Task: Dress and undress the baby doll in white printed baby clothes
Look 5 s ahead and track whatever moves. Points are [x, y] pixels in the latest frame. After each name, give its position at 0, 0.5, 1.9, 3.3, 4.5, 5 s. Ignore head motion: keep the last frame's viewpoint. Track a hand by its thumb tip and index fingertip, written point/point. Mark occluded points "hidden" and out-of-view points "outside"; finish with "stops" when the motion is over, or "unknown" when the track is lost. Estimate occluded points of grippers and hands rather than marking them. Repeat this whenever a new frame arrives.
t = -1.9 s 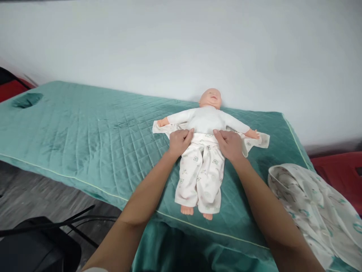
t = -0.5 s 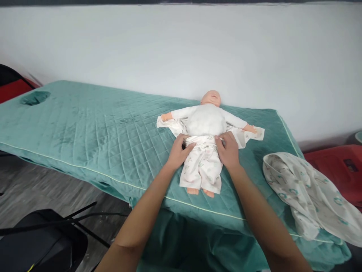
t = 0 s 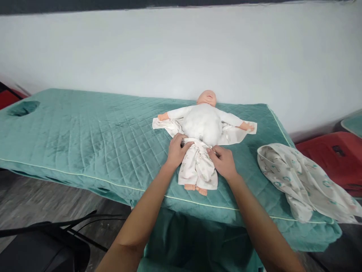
white baby pants with small brown print: [198, 164] [200, 151] [199, 161] [232, 250] [144, 183] [120, 157]
left hand: [191, 141]/[188, 141] [192, 128]/[189, 129] [198, 177]/[193, 156] [214, 212]/[193, 185] [95, 110]/[56, 93] unknown
right hand: [208, 148]/[216, 157] [202, 139]/[208, 134] [205, 152]/[209, 153] [273, 216]/[273, 205] unknown

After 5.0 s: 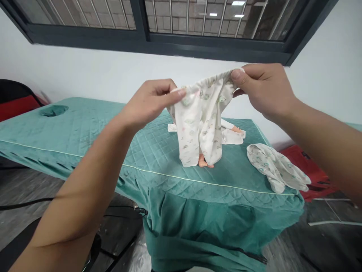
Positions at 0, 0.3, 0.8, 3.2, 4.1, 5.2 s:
white baby pants with small brown print: [200, 117] [195, 113] [195, 116] [183, 154] [216, 152] hidden
white baby shirt with faint print: [230, 137] [230, 137] [230, 137] [205, 133] [215, 138] hidden
left hand: [188, 92]/[176, 104] [184, 71]/[178, 85] [191, 119]/[188, 112] [185, 143]/[182, 136] [210, 140]/[215, 135] unknown
right hand: [229, 73]/[227, 88] [215, 75]/[218, 92] [199, 91]/[202, 87] [211, 124]/[212, 125] unknown

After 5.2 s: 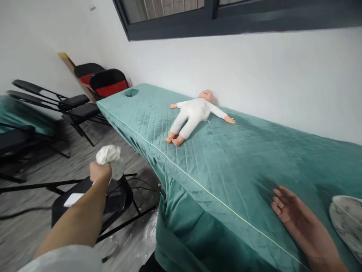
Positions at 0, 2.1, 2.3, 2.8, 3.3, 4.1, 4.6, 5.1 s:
white baby shirt with teal print: [348, 223] [348, 223] [348, 223] [340, 225] [277, 179] [271, 180] [273, 178] [275, 180]
right hand: [291, 195]/[280, 188] outside outside [324, 189]/[330, 186] [291, 144]/[278, 142] outside outside outside

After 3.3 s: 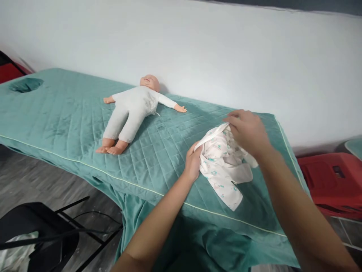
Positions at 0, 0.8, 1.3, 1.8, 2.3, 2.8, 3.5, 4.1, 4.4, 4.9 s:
white baby shirt with teal print: [223, 162] [222, 164] [225, 162] [225, 163] [225, 162] [224, 163] [218, 158] [225, 143] [208, 152] [206, 157]
white baby pants with teal print: hidden [283, 160] [288, 182] [283, 179] [285, 176] [276, 170] [287, 179] stops
left hand: [203, 145]/[204, 142] [196, 142]/[198, 140] [198, 142]/[200, 140] [199, 142]/[202, 140] [200, 142]/[201, 140] [201, 142]/[202, 142] [222, 125]/[223, 128] [184, 104]/[180, 101] [187, 123]/[184, 116] [199, 135]/[197, 128]
right hand: [228, 128]/[219, 127] [290, 163]/[306, 168] [299, 188]/[306, 186] [282, 180]/[287, 167] [288, 183]/[288, 164] [270, 170]/[279, 158] [222, 129]/[216, 116] [291, 121]/[280, 118] [237, 133]/[235, 126] [209, 144]/[219, 136]

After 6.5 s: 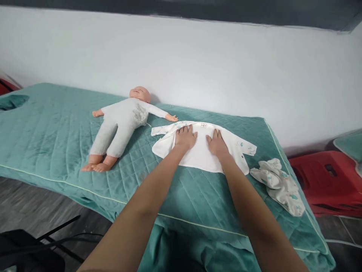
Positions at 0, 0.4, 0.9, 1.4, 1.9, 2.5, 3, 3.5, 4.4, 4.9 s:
left hand: [196, 132]/[190, 125] [196, 135]/[189, 128] [197, 142]/[190, 133] [197, 146]/[191, 137] [188, 166]/[189, 154] [159, 142]/[158, 143] [193, 158]/[192, 159] [156, 141]/[153, 137] [147, 130]/[154, 125] [151, 129]/[155, 124]
right hand: [207, 135]/[216, 130] [207, 139]/[216, 132] [206, 146]/[215, 138] [206, 154]/[213, 144] [208, 178]/[214, 162] [181, 127]/[189, 121] [196, 127]/[198, 124] [185, 127]/[186, 123] [177, 136]/[178, 128] [220, 132]/[221, 126]

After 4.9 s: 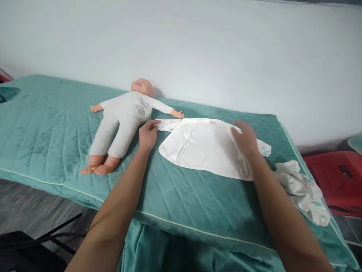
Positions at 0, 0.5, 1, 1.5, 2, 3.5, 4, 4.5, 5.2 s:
baby doll: [126, 112] [126, 112] [126, 112] [126, 112] [126, 112] [128, 114] [178, 113] [215, 137] [214, 141]
white baby shirt with teal print: [209, 148] [209, 149] [212, 147] [213, 148] [213, 148] [235, 154] [235, 154] [235, 154] [187, 153]
left hand: [157, 126]/[161, 121] [153, 127]/[159, 123] [157, 124]/[160, 122] [154, 121]/[157, 121] [154, 121]/[158, 121] [108, 108]/[120, 119] [160, 107]/[171, 113] [207, 133]/[209, 134] [191, 131]/[189, 129]
right hand: [233, 130]/[232, 124] [259, 139]/[259, 139] [197, 151]/[199, 140] [189, 136]/[193, 123] [187, 137]/[191, 124] [136, 89]/[149, 88] [181, 79]/[195, 78] [222, 109]/[230, 106] [187, 122]/[186, 119]

